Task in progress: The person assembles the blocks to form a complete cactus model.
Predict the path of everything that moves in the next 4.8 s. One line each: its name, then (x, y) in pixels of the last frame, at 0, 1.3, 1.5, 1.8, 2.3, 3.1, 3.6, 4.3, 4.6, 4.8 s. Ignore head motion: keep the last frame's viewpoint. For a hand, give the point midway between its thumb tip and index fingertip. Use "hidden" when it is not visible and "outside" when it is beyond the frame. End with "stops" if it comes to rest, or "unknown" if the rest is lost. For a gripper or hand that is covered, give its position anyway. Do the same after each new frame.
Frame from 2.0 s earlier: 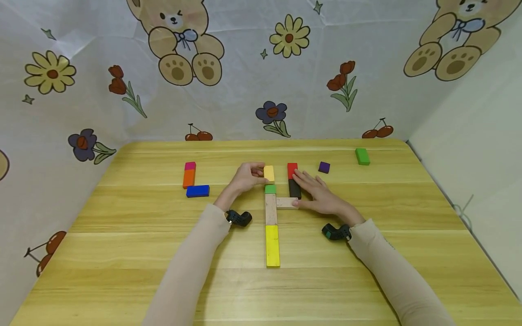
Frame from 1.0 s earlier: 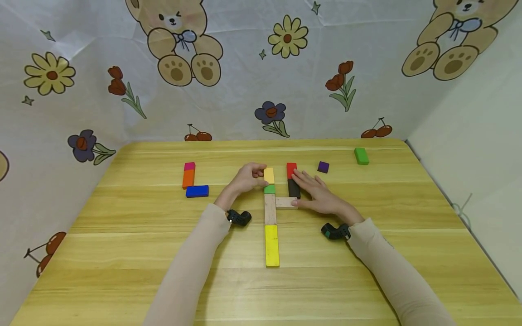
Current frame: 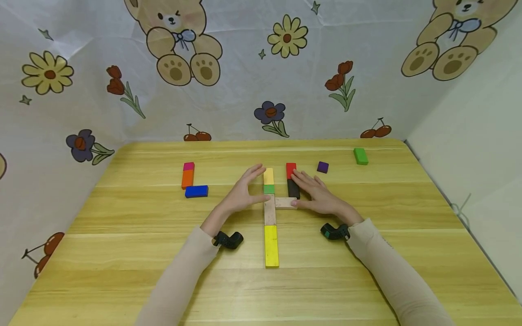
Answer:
green rectangular block: (360, 156) (360, 156) (360, 156) (360, 156) (360, 156) (359, 156) (357, 156) (356, 157) (353, 155) (347, 147)
left hand: (271, 183) (277, 219) stops

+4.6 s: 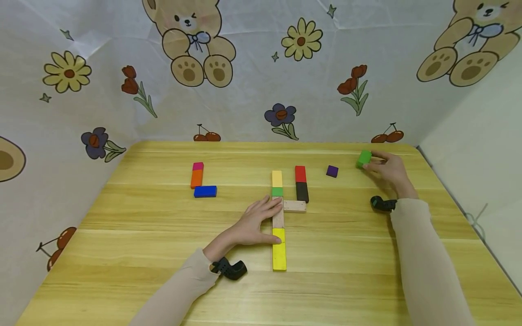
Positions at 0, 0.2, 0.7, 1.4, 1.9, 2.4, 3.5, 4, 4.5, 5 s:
green rectangular block: (364, 159) (358, 152) (324, 139) (296, 140) (283, 146) (277, 160) stops
right hand: (371, 157) (365, 150) (331, 138) (303, 140) (290, 146) (283, 158) (283, 158) (318, 149) (337, 159) (337, 167)

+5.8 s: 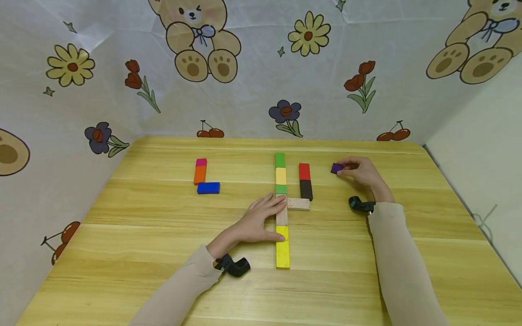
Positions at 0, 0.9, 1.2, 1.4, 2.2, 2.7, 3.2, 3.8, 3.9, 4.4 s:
small purple block: (336, 168) (315, 141) (295, 133) (287, 135) (279, 146) stops
right hand: (342, 168) (320, 140) (300, 132) (292, 134) (285, 144) (284, 148) (284, 148) (296, 138) (300, 140) (310, 167)

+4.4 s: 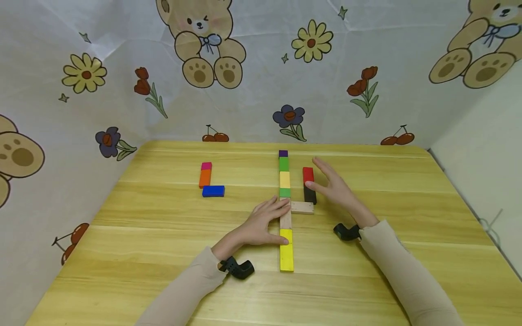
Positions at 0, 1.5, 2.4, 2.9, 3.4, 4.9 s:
blue block: (214, 191) (214, 191) (213, 191) (214, 190) (241, 177) (268, 181)
left hand: (293, 224) (209, 190) (210, 191) (209, 190) (236, 177) (265, 180)
right hand: (313, 171) (309, 194) unknown

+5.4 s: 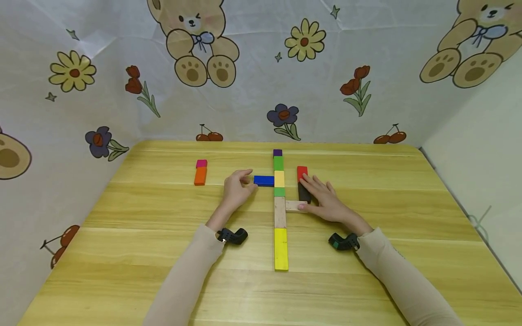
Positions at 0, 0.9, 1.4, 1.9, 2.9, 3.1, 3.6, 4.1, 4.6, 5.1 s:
orange block: (200, 177) (202, 175) (206, 176) (207, 177) (252, 165) (253, 167) (254, 168) stops
left hand: (256, 177) (202, 170) (207, 176) (206, 177) (252, 164) (253, 165) (254, 167) (255, 167) (256, 167) (240, 160)

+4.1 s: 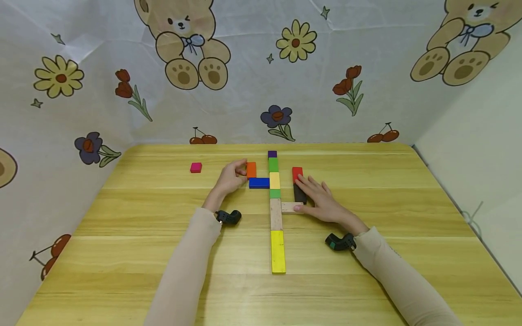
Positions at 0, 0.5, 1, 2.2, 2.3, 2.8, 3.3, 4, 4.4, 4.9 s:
small pink block: (196, 168) (196, 168) (196, 168) (197, 167) (197, 167) (197, 167) (211, 155) (249, 153) (252, 156) (252, 158)
left hand: (250, 169) (251, 169) (234, 162) (196, 166) (196, 166) (195, 166) (211, 154) (250, 152) (253, 155) (253, 157)

